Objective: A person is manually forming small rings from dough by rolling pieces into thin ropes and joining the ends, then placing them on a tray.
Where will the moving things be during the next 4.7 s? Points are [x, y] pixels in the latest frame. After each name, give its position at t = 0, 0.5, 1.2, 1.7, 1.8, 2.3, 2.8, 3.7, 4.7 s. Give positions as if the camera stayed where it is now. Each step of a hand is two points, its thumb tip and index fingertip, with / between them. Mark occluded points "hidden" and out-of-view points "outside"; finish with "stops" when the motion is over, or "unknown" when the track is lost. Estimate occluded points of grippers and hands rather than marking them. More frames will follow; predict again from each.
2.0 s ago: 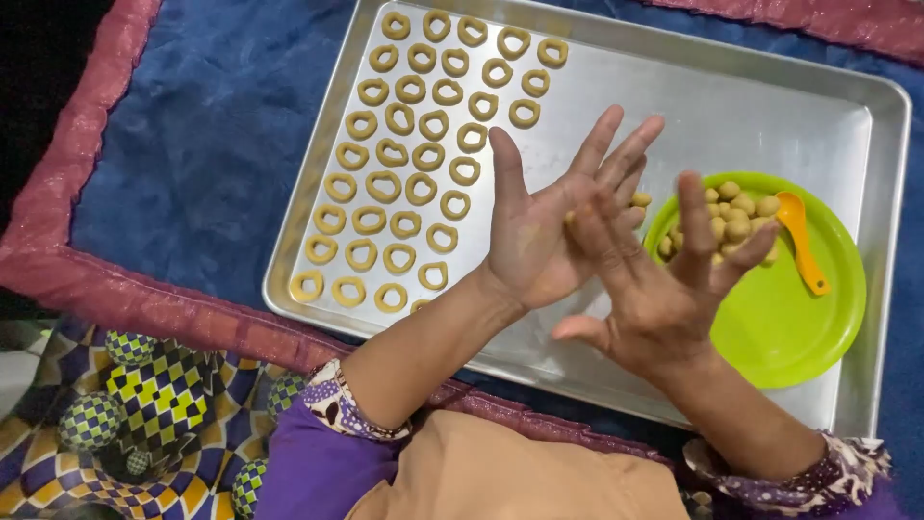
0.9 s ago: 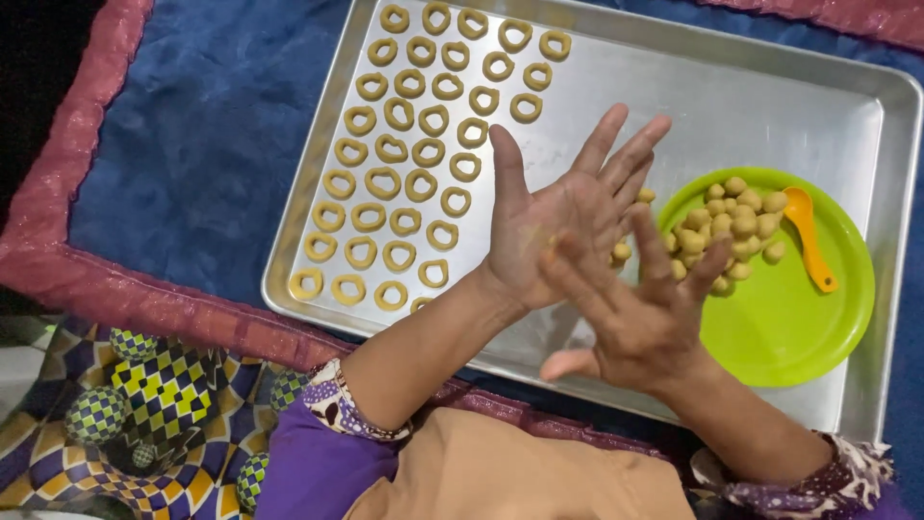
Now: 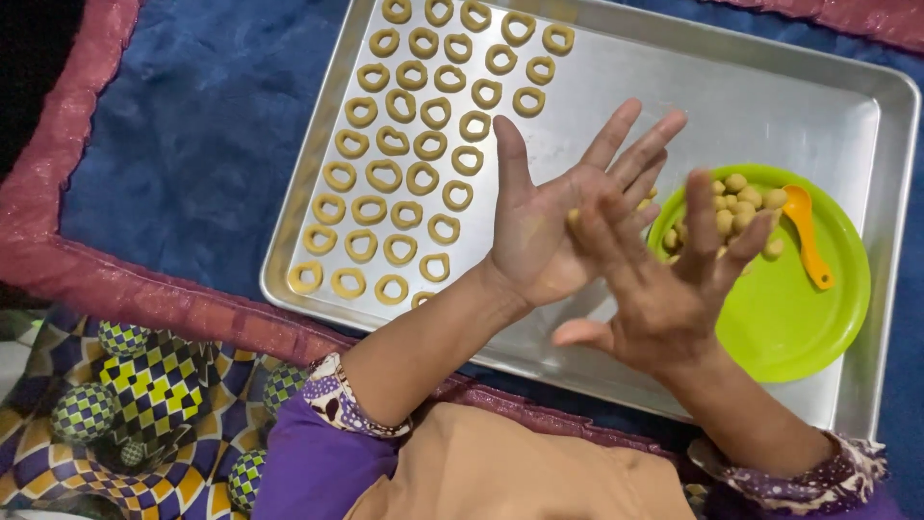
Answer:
dough piece shaped into a ring: [576, 220] [579, 218] [577, 225] [579, 221] [578, 220] [570, 217] [605, 218] [605, 143] [539, 121]
left hand: [486, 131]/[642, 101] [505, 130]/[649, 113] [515, 137]/[662, 126] [506, 135]/[650, 115] [513, 132]/[646, 116] [500, 133]/[650, 106] [540, 132]/[666, 118] [603, 114]/[612, 95] [532, 114]/[536, 104]
right hand: [545, 338]/[573, 206] [541, 332]/[580, 196] [543, 351]/[569, 203] [538, 334]/[578, 196] [515, 378]/[527, 254] [535, 337]/[562, 206] [588, 236]/[601, 195] [621, 186]/[631, 163] [542, 112]/[551, 92]

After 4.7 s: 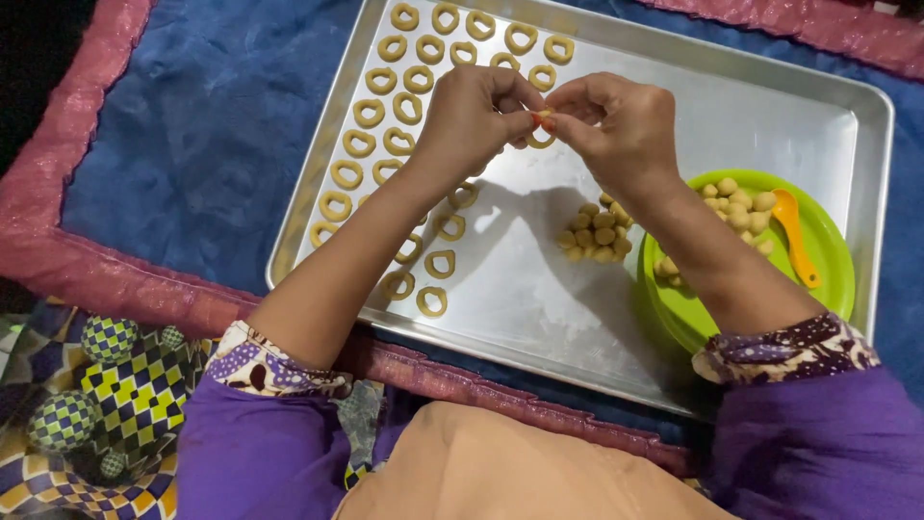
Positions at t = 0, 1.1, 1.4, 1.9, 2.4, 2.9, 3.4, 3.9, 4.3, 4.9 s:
dough piece shaped into a ring: [540, 130] [519, 147] [515, 137] stops
dough piece shaped into a ring: hidden hidden hidden [615, 219] [587, 189] [592, 193] [575, 199] [564, 209] [556, 216] [569, 218]
left hand: [534, 125]/[538, 116] [507, 125]/[510, 123] [525, 82]/[522, 71] [563, 86]/[573, 56] [488, 115]/[596, 90] [483, 121]/[612, 93] [485, 122]/[615, 97] [487, 119]/[616, 99] [489, 126]/[632, 104] [502, 127]/[634, 114]
right hand: [543, 122]/[552, 104] [532, 139]/[537, 135] [583, 200]/[572, 196] [603, 242]/[587, 223] [568, 287]/[594, 168] [564, 284]/[595, 169] [551, 301]/[578, 176] [528, 319]/[544, 208] [531, 326]/[549, 207] [548, 312]/[571, 187]

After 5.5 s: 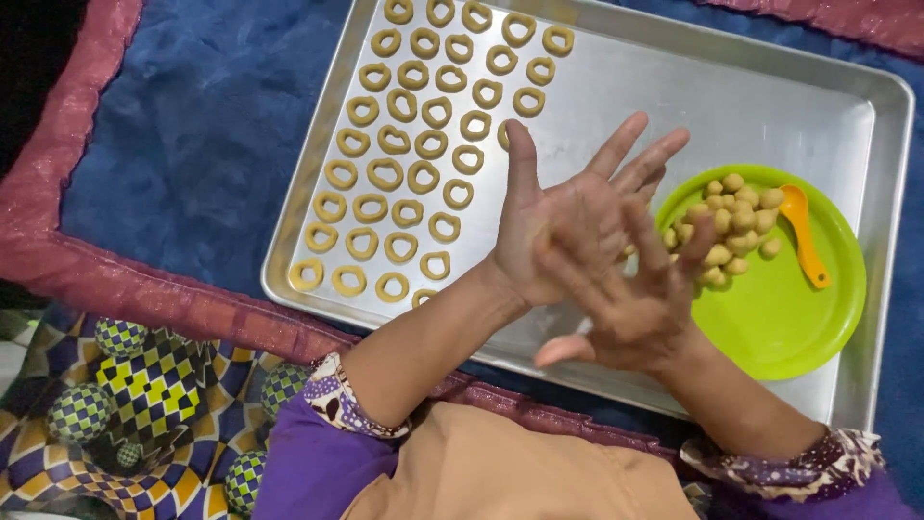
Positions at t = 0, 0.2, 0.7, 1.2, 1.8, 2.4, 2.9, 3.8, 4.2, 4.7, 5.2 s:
dough piece shaped into a ring: [585, 234] [592, 239] hidden hidden hidden [603, 242] [639, 172] [567, 174] [532, 165] [514, 176] [512, 180]
left hand: [508, 123]/[640, 119] [502, 126]/[652, 116] [516, 118]/[639, 119] [501, 127]/[643, 114] [501, 129]/[650, 117] [552, 133]/[654, 113] [642, 157]/[650, 146] [543, 147]/[543, 136] [523, 137]/[521, 132] [503, 155]/[492, 149] [505, 164]/[497, 169]
right hand: [523, 356]/[530, 241] [579, 306]/[605, 164] [521, 360]/[523, 245] [533, 326]/[553, 208] [538, 326]/[557, 195] [597, 210]/[602, 209] [632, 191]/[626, 162] [586, 139]/[596, 119] [548, 134]/[547, 124] [525, 160]/[526, 155] [533, 165]/[519, 165]

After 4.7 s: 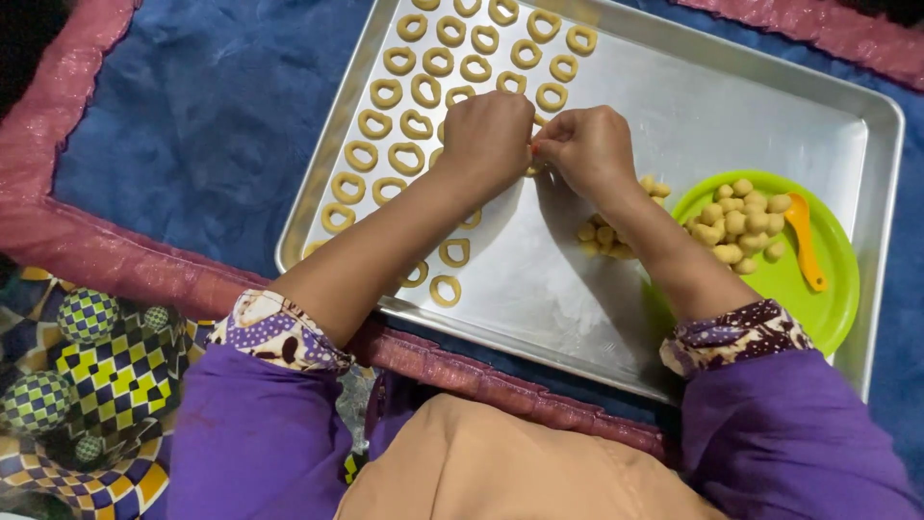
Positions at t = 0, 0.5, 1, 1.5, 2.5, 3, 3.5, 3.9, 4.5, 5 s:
dough piece shaped into a ring: hidden hidden hidden [610, 210] [667, 187] [632, 170] [604, 191] [581, 207] [547, 231] [545, 229]
left hand: [521, 145]/[510, 138] [522, 152]/[514, 157] [571, 62]/[581, 37] [524, 85]/[618, 64] [643, 193]/[645, 179] [622, 159]/[642, 166] [505, 108]/[622, 88] [500, 121]/[628, 99] [499, 111]/[616, 101] [506, 115]/[630, 106]
right hand: [542, 151]/[543, 146] [549, 155]/[536, 155] [635, 197]/[618, 191] [592, 211]/[593, 194] [673, 203]/[692, 173] [634, 200]/[662, 154] [538, 326]/[549, 204] [532, 340]/[544, 227] [522, 344]/[534, 237] [520, 352]/[533, 240]

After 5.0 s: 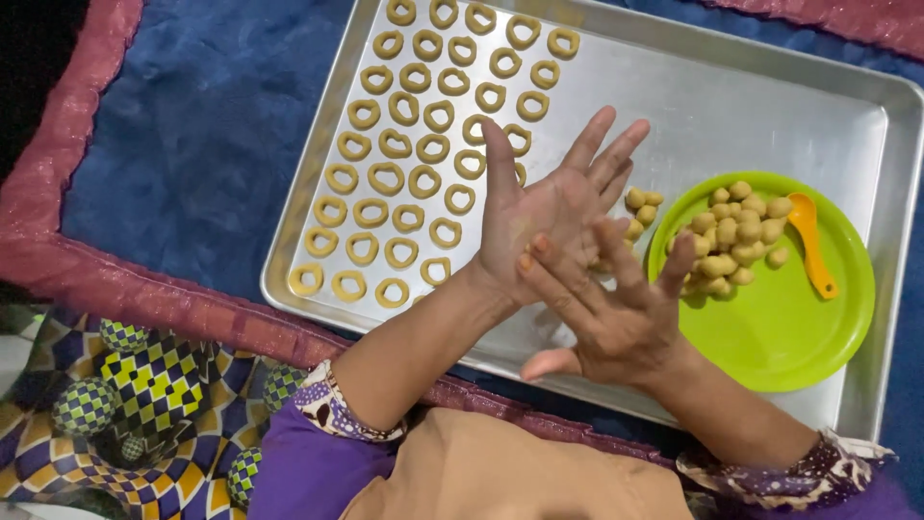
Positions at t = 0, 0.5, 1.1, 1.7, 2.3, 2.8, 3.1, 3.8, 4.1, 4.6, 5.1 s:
dough piece shaped into a ring: [529, 245] [531, 243] [533, 237] [521, 251] [526, 245] [527, 246] [528, 242] [578, 245] [616, 223] [609, 194] [590, 173]
left hand: [483, 129]/[613, 114] [484, 122]/[603, 119] [485, 129]/[608, 121] [491, 130]/[617, 120] [486, 125]/[619, 112] [493, 120]/[621, 113] [498, 120]/[626, 114] [525, 138]/[644, 120] [613, 174]/[661, 174] [624, 168]/[629, 146] [582, 151]/[575, 127]
right hand: [510, 371]/[518, 256] [509, 364]/[517, 248] [509, 358]/[518, 240] [510, 371]/[512, 259] [520, 365]/[516, 255] [516, 353]/[517, 247] [523, 349]/[527, 235] [575, 274]/[596, 190] [619, 214]/[627, 210] [590, 234]/[607, 174] [628, 177]/[628, 158]

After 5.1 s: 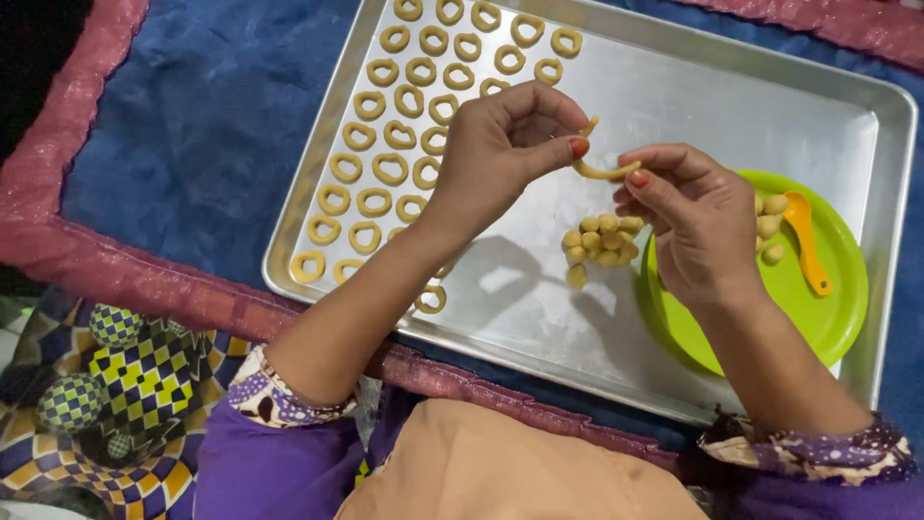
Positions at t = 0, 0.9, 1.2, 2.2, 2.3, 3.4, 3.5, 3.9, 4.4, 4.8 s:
dough piece shaped into a ring: [595, 168] [512, 213] [514, 217] [503, 198] stops
small dough ball: [576, 276] [576, 276] [576, 276] [576, 276] [573, 259] [563, 208] [564, 207] [565, 206] [561, 206] [545, 222]
left hand: [587, 149]/[581, 126] [502, 194]/[503, 198] [498, 191]/[503, 196] [507, 194]/[515, 197] [506, 192]/[513, 195] [482, 125]/[618, 100] [486, 131]/[622, 107] [495, 140]/[623, 120] [493, 148]/[618, 126] [499, 148]/[627, 129]
right hand: [631, 177]/[632, 159] [533, 203]/[532, 195] [535, 206]/[530, 199] [592, 265]/[576, 254] [595, 279]/[574, 271] [538, 316]/[574, 189] [518, 357]/[536, 239] [529, 334]/[560, 209] [522, 339]/[553, 216] [517, 373]/[526, 255]

